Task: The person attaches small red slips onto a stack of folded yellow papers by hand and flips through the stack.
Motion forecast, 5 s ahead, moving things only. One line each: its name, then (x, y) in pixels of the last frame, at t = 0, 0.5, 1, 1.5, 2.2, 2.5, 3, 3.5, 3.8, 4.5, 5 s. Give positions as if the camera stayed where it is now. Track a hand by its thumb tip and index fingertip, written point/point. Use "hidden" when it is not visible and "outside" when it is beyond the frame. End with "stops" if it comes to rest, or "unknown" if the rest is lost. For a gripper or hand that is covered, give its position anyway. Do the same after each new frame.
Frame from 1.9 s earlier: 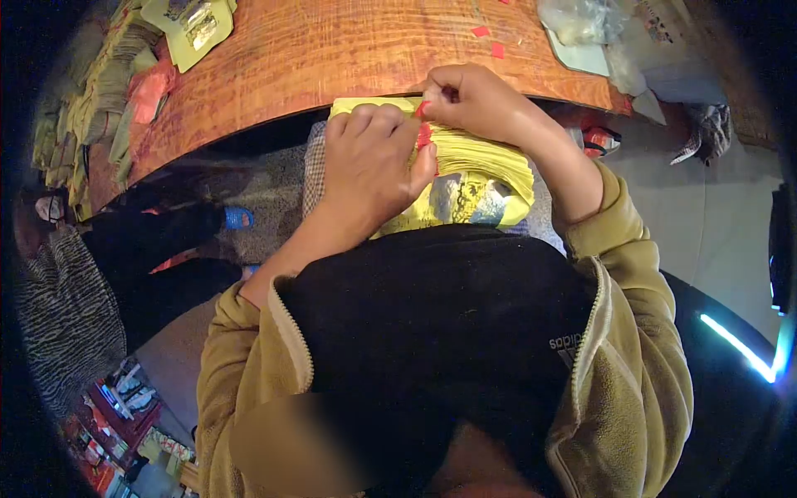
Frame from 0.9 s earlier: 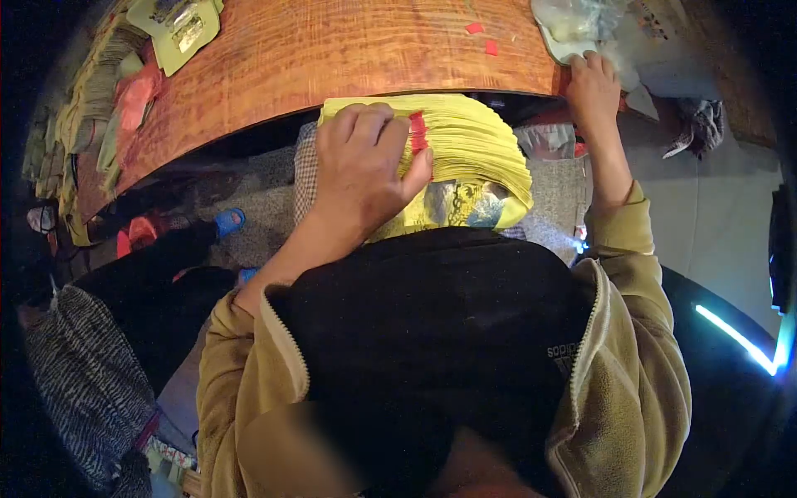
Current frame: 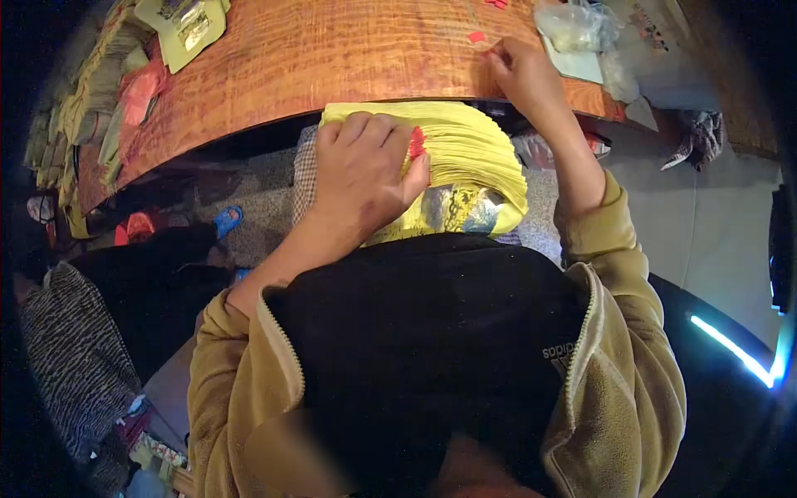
small red paper slip: (491, 57) (491, 57) (491, 57) (491, 57) (488, 57) (421, 102) hidden hidden hidden hidden hidden
small red paper slip: (488, 54) (412, 115) (428, 84) (410, 115) hidden hidden hidden hidden hidden hidden hidden
right hand: (484, 56)/(496, 55) (413, 119)/(426, 113) (423, 103)/(428, 98) (414, 115)/(424, 110) (493, 61)/(495, 55) (423, 105)/(432, 104) (453, 63)/(463, 54) (487, 58)/(486, 49) (491, 45)/(501, 43) (417, 112)/(431, 114) (482, 82)/(484, 74)

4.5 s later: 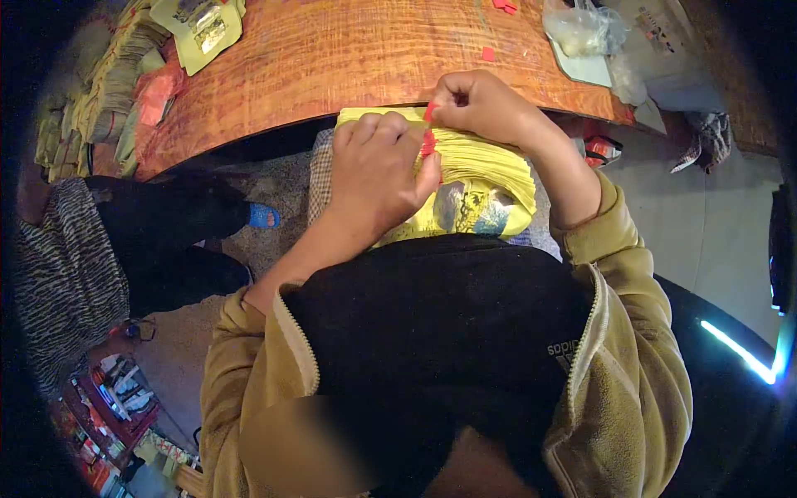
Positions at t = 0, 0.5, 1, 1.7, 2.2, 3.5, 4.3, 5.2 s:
small red paper slip: hidden hidden hidden (486, 54) (425, 117) (436, 102) hidden hidden
right hand: (432, 117)/(446, 118) (494, 86)/(496, 78) (586, 83)/(582, 72) (487, 52)/(497, 51) (425, 121)/(433, 118) (434, 112)/(444, 112) (496, 68)/(500, 66) (430, 122)/(434, 109)

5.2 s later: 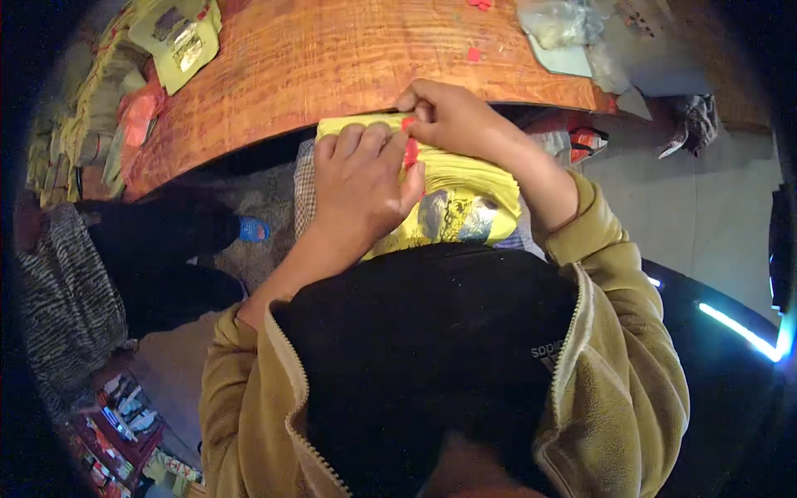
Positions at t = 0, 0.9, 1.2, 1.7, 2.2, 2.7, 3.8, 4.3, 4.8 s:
small red paper slip: (473, 55) (473, 55) (473, 55) (473, 55) (473, 55) (474, 56) (423, 93) (400, 119) (402, 110)
right hand: (407, 127)/(410, 113) (417, 107)/(422, 106) (405, 124)/(417, 117) (472, 58)/(480, 53) (405, 120)/(412, 119) (475, 65)/(475, 57) (418, 97)/(431, 101) (410, 120)/(408, 107) (405, 116)/(413, 114)

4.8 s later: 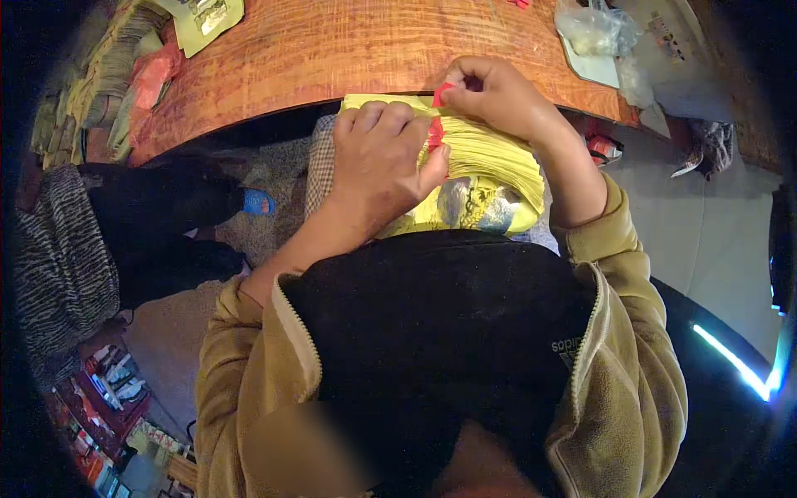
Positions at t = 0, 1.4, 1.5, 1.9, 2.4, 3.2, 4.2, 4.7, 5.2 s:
stack of folded yellow papers: (455, 163) (456, 166) (455, 168) (454, 163) (455, 163) (453, 163) (454, 164) (453, 163) (439, 164)
small red paper slip: (442, 95) (439, 109) (434, 110) (456, 90) (453, 90) (447, 90) hidden hidden hidden
left hand: (435, 150)/(432, 123) (438, 148)/(430, 123) (438, 150)/(432, 125) (436, 146)/(427, 114) (438, 147)/(430, 120) (435, 148)/(425, 117) (433, 148)/(424, 115) (435, 148)/(420, 119) (423, 144)/(412, 120)

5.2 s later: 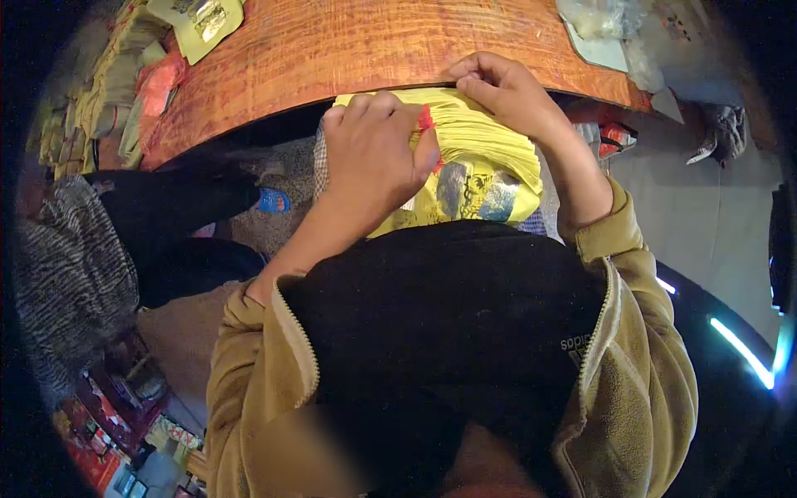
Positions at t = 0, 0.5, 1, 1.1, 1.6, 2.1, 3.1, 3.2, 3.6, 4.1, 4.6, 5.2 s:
stack of folded yellow papers: (446, 154) (434, 149) (418, 149) (418, 151) (421, 146) (417, 151) (415, 151) (415, 151) (415, 152) (416, 150) (416, 150) (426, 156)
left hand: (428, 135)/(417, 112) (426, 149)/(397, 75) (383, 171)/(316, 109) (382, 173)/(332, 126) (376, 172)/(381, 153) (379, 173)/(382, 151) (376, 184)/(386, 178) stops
right hand: (457, 85)/(449, 78) (485, 145)/(501, 91) (452, 161)/(439, 135) (453, 165)/(448, 153) (449, 173)/(456, 170) (444, 177)/(443, 170) (442, 179)/(435, 169) (442, 180)/(434, 172) (438, 187)/(432, 179) (447, 174)/(429, 158) (442, 175)/(424, 156) (468, 169)/(431, 122)

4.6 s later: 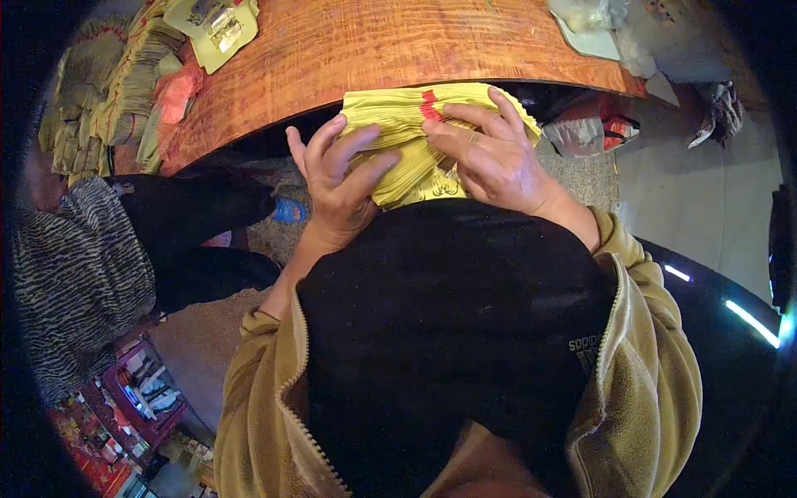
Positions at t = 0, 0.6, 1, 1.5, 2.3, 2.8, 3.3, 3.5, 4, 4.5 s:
small bundle of folded yellow papers: hidden (425, 178) (280, 47) (288, 44) stops
left hand: (393, 170)/(397, 163) (393, 169)/(395, 161) (255, 85)/(245, 76) (399, 150)/(335, 84) (386, 161)/(370, 146) (386, 160)/(385, 150) (385, 164)/(388, 155) (382, 161)/(380, 150) (387, 167)/(383, 164) (387, 166)/(384, 166)
right hand: (449, 159)/(431, 141) (471, 146)/(435, 107) (460, 132)/(460, 58) (438, 148)/(418, 92) (446, 161)/(441, 153) (443, 163)/(434, 151) (444, 166)/(433, 156) (443, 166)/(430, 156) (441, 161)/(428, 148) (441, 163)/(426, 150)

